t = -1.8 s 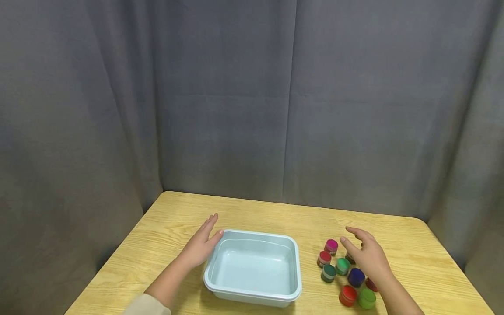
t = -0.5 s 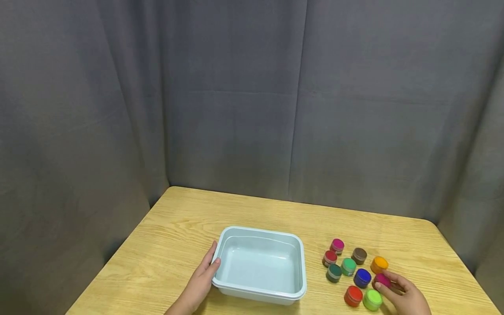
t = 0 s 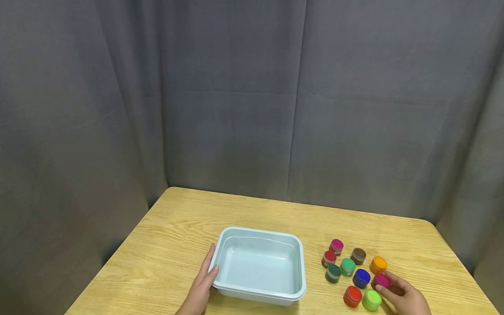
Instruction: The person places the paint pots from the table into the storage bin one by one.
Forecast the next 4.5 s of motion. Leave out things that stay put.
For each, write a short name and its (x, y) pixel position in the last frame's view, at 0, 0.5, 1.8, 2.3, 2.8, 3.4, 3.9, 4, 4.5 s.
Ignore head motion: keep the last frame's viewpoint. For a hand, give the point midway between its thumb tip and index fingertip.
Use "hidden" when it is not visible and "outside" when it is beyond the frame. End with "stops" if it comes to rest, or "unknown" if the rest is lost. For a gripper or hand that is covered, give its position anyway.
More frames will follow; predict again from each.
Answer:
magenta paint pot: (381, 282) (384, 278) (304, 235) (279, 235) (254, 238) (238, 242) (236, 250) stops
right hand: (371, 271) (374, 266) (301, 229) (276, 230) (253, 234) (238, 239) (236, 245) stops

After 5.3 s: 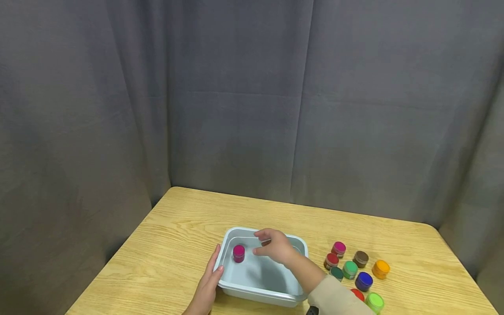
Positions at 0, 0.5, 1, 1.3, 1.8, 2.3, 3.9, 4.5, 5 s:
lime green paint pot: (375, 303) (375, 303) (375, 303) (375, 303) (375, 303) (375, 303) hidden (366, 276) (336, 253)
right hand: (254, 240) (274, 235) (301, 236) (316, 242) (340, 253) (356, 269) unknown

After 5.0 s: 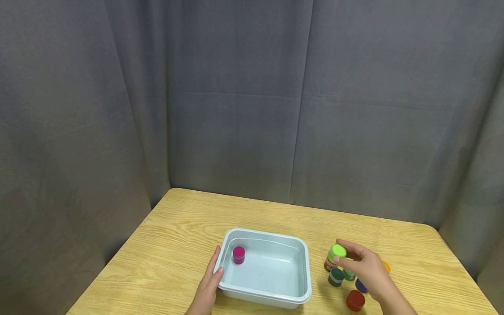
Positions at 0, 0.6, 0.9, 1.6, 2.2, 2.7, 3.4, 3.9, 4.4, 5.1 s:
lime green paint pot: (337, 254) (306, 239) (295, 237) (266, 240) (253, 245) (252, 253) stops
right hand: (330, 244) (302, 231) (292, 230) (264, 235) (252, 241) (250, 247) (250, 250) (254, 242) (267, 237) (297, 237)

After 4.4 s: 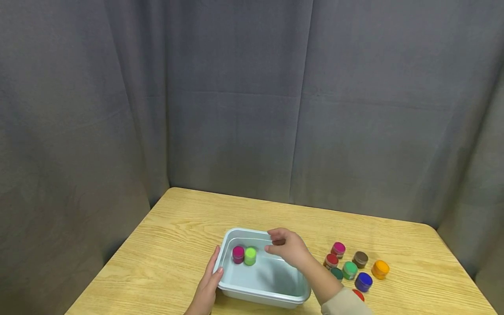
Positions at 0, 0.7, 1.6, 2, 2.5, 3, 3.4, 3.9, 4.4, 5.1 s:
bright red paint pot: (359, 295) (359, 295) (359, 295) (359, 295) (357, 300) (358, 300) (358, 298) (350, 280) (332, 259) (301, 243)
right hand: (266, 237) (297, 237) (336, 264) (343, 275) (348, 279) (347, 286) (345, 284) (339, 268) (324, 249) (296, 235)

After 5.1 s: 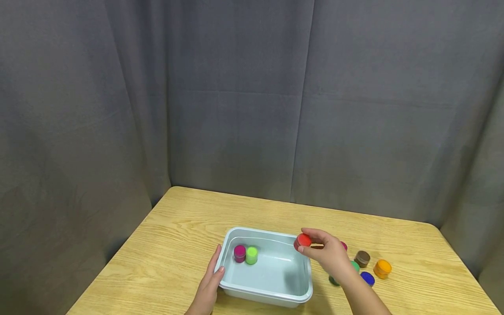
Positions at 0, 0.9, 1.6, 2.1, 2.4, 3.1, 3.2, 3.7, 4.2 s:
bright red paint pot: (302, 242) (269, 245) (264, 252) stops
right hand: (298, 234) (266, 240) (262, 246) (261, 249) (261, 250) (263, 245) (264, 243) (271, 238) (291, 236)

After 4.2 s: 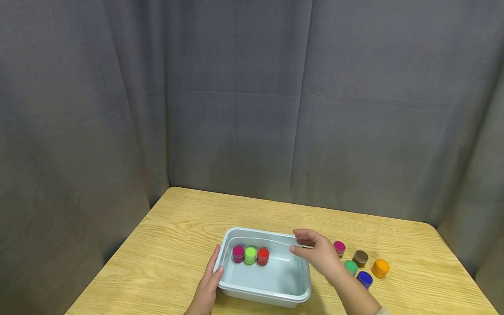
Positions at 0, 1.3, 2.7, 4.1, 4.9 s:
blue paint pot: (365, 280) (365, 280) (364, 281) (341, 249) (298, 239)
right hand: (289, 236) (347, 252) (354, 267) (334, 239) (295, 232)

